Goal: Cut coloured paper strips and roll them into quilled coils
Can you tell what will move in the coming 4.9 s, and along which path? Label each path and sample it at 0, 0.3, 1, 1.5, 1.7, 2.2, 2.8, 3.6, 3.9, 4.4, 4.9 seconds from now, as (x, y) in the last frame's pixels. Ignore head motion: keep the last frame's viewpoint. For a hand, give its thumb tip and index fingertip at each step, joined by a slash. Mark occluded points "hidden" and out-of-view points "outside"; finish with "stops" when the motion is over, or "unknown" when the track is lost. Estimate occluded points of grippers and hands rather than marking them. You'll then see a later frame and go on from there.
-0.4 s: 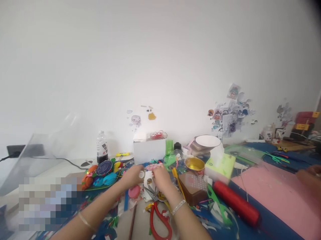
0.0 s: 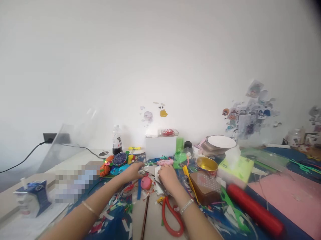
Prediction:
clear plastic spool of thread: hidden hidden (115, 184) (128, 176) (136, 174) (133, 176) (122, 166) (122, 165) (119, 164) (116, 162) (115, 162)
light blue paper strip: hidden hidden hidden (131, 172) (137, 173) (134, 168) (125, 195) (142, 218) stops
left hand: (143, 175)/(146, 167) (123, 177)/(129, 175) (114, 190)/(121, 176) (132, 181)/(133, 167) (140, 181)/(142, 164) (137, 171)/(136, 168) (126, 162)/(125, 159) (126, 161)/(125, 158) (122, 161)/(121, 157) (121, 160)/(121, 156) (118, 160)/(119, 157)

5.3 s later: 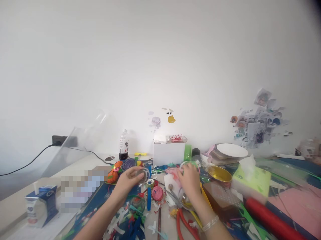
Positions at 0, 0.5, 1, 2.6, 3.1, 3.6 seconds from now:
clear plastic spool of thread: (142, 175) (149, 180) (151, 182) (129, 166) (147, 180) (149, 177)
left hand: (145, 172)/(144, 169) (151, 177)/(150, 175) (153, 179)/(151, 176) (130, 163)/(129, 159) (153, 181)/(152, 179) (152, 178)/(151, 172)
right hand: (176, 168)/(181, 172) (154, 185)/(156, 191) (161, 183)/(158, 183) (178, 179)/(174, 173) (159, 177)/(159, 173) (160, 174)/(162, 184)

